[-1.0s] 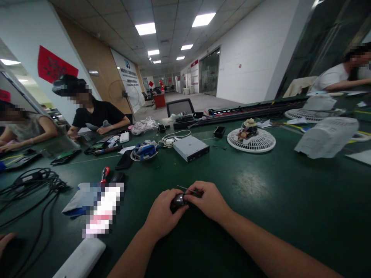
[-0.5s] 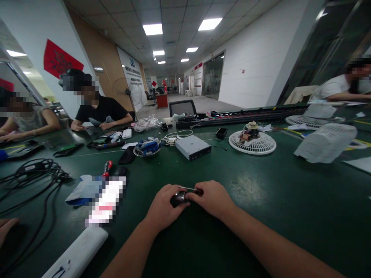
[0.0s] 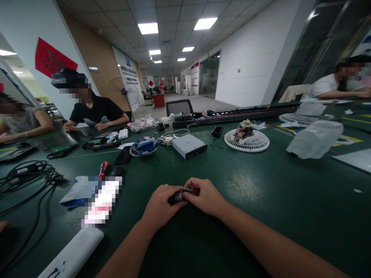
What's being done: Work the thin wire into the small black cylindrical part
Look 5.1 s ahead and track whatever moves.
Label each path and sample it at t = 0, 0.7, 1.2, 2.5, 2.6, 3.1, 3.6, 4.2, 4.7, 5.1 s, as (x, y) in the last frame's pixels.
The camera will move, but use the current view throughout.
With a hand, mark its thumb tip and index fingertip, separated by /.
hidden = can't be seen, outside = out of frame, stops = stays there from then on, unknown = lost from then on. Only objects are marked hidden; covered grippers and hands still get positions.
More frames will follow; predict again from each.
small black cylindrical part: (176, 198) (165, 185) (171, 187) (175, 189) (177, 190) (176, 190) (177, 192) (162, 183) (161, 183) (166, 186)
thin screwdriver with dark handle: (191, 191) (190, 179) (188, 183) (193, 177) (190, 179) (186, 184) (189, 184) (190, 177) (184, 184) (186, 185)
left hand: (184, 202)/(185, 190) (170, 187)/(169, 178) (172, 189)/(175, 180) (180, 193)/(177, 185) (181, 196)/(177, 186) (182, 195)/(181, 185) (183, 198)/(183, 186) (164, 184)/(165, 177) (164, 185)/(165, 177) (168, 187)/(171, 179)
right hand: (184, 194)/(185, 192) (190, 180)/(185, 177) (189, 183)/(184, 182) (188, 178)/(187, 186) (186, 181)/(184, 185) (184, 187)/(184, 187) (184, 190)/(184, 190) (189, 181)/(188, 184) (189, 186)/(180, 181) (189, 186)/(180, 183)

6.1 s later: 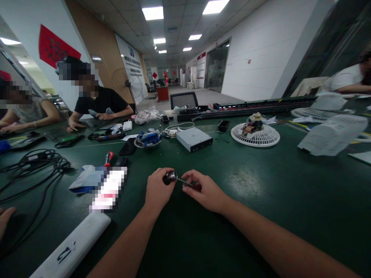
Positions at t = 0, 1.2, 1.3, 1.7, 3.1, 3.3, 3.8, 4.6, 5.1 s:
small black cylindrical part: (170, 178) (180, 183) (176, 179) (170, 177) (173, 178) (171, 177) (175, 180) (183, 187) (183, 185)
thin screwdriver with dark handle: (190, 184) (194, 173) (194, 172) (192, 173) (195, 175) (196, 177) (195, 172) (194, 175) (192, 176)
left hand: (173, 179)/(174, 171) (182, 185)/(184, 177) (178, 181)/(179, 173) (174, 178)/(174, 171) (176, 180)/(176, 172) (176, 179)/(175, 171) (179, 183)/(178, 175) (186, 192)/(189, 185) (189, 191)/(190, 180)
right hand: (184, 190)/(182, 185) (189, 179)/(190, 175) (192, 175)/(191, 173) (193, 175)/(188, 173) (196, 177)/(195, 179) (193, 177)/(192, 175) (192, 177)/(189, 176) (189, 185)/(190, 186) (189, 185)/(190, 186)

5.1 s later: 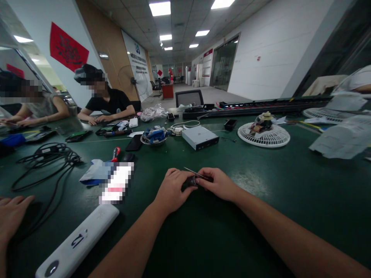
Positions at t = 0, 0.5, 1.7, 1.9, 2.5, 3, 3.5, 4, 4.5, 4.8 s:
small black cylindrical part: (189, 182) (189, 183) (187, 183) (189, 185) (188, 183) (187, 179) (174, 171) (180, 177) (178, 175) (175, 171)
thin screwdriver with dark handle: (198, 174) (201, 171) (199, 178) (199, 175) (198, 176) (202, 167) (197, 169) (199, 172) stops
left hand: (195, 188)/(196, 178) (194, 189)/(195, 178) (190, 186)/(195, 179) (192, 189)/(195, 183) (194, 188)/(195, 179) (192, 184)/(192, 176) (179, 174)/(178, 168) (182, 178)/(185, 174) (180, 176)/(182, 169) (177, 174)/(176, 165)
right hand: (195, 182)/(196, 183) (194, 181)/(197, 185) (195, 181)/(191, 186) (194, 184)/(194, 186) (196, 180)/(194, 184) (195, 174)/(194, 173) (201, 170)/(196, 170) (201, 172)/(196, 173) (198, 176)/(198, 175) (199, 174)/(191, 171)

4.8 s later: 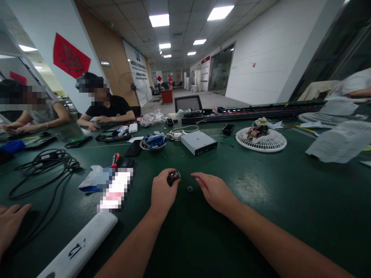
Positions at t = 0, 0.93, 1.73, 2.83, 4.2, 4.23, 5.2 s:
small black cylindrical part: (174, 177) (184, 183) (185, 188) (180, 182) (175, 180) (175, 180) (185, 186)
left hand: (176, 180)/(176, 171) (185, 188)/(188, 180) (189, 191)/(192, 184) (180, 185)/(184, 179) (179, 182)/(176, 173) (178, 182)/(175, 173) (188, 190)/(191, 179)
right hand: (197, 180)/(190, 176) (195, 181)/(190, 178) (194, 185)/(195, 185) (197, 183)/(191, 183) (198, 182)/(192, 175) (198, 182)/(193, 176) (194, 183)/(190, 183)

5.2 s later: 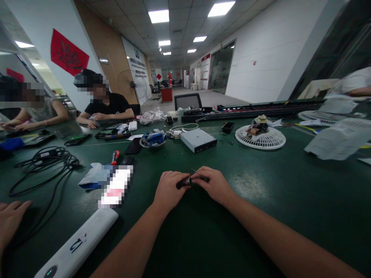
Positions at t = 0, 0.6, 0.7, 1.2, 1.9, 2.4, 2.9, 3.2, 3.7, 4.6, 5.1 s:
small black cylindrical part: (184, 182) (185, 183) (184, 184) (185, 183) (181, 179) (183, 181) (176, 177) (179, 175) (184, 182) (189, 185) (177, 176)
thin screwdriver with dark handle: (200, 176) (198, 177) (198, 177) (197, 179) (196, 180) (196, 180) (194, 182) (192, 196) (200, 177) (202, 173) (197, 178)
left hand: (188, 187)/(190, 176) (190, 188)/(193, 177) (189, 188)/(192, 177) (190, 187)/(191, 180) (183, 182)/(186, 174) (182, 183)/(188, 175) (178, 178)/(179, 170) (181, 178)/(182, 169) (188, 186)/(188, 176) (187, 185)/(194, 180) (179, 178)/(181, 171)
right hand: (194, 180)/(190, 180) (193, 181)/(194, 184) (194, 182)/(194, 184) (193, 182)/(190, 178) (198, 179)/(197, 180) (198, 180)/(197, 181) (188, 192)/(194, 189) (187, 201)/(187, 196) (194, 179)/(190, 178) (193, 185)/(192, 181) (196, 179)/(190, 178)

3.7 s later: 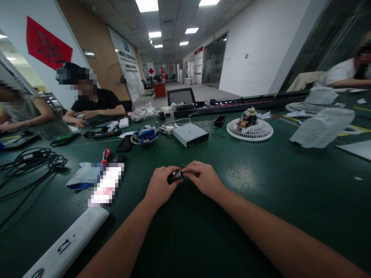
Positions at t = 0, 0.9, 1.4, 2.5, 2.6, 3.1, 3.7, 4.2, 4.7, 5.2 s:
small black cylindrical part: (175, 176) (180, 179) (169, 171) (172, 174) (172, 174) (170, 173) (173, 174) (171, 173) (172, 174) (174, 176)
left hand: (179, 180)/(180, 170) (178, 180)/(185, 174) (171, 173)/(172, 166) (171, 175)/(175, 169) (172, 175)/(175, 169) (170, 175)/(175, 167) (171, 175)/(176, 168) (171, 174)/(174, 168) (174, 176)/(175, 168) (178, 178)/(179, 170)

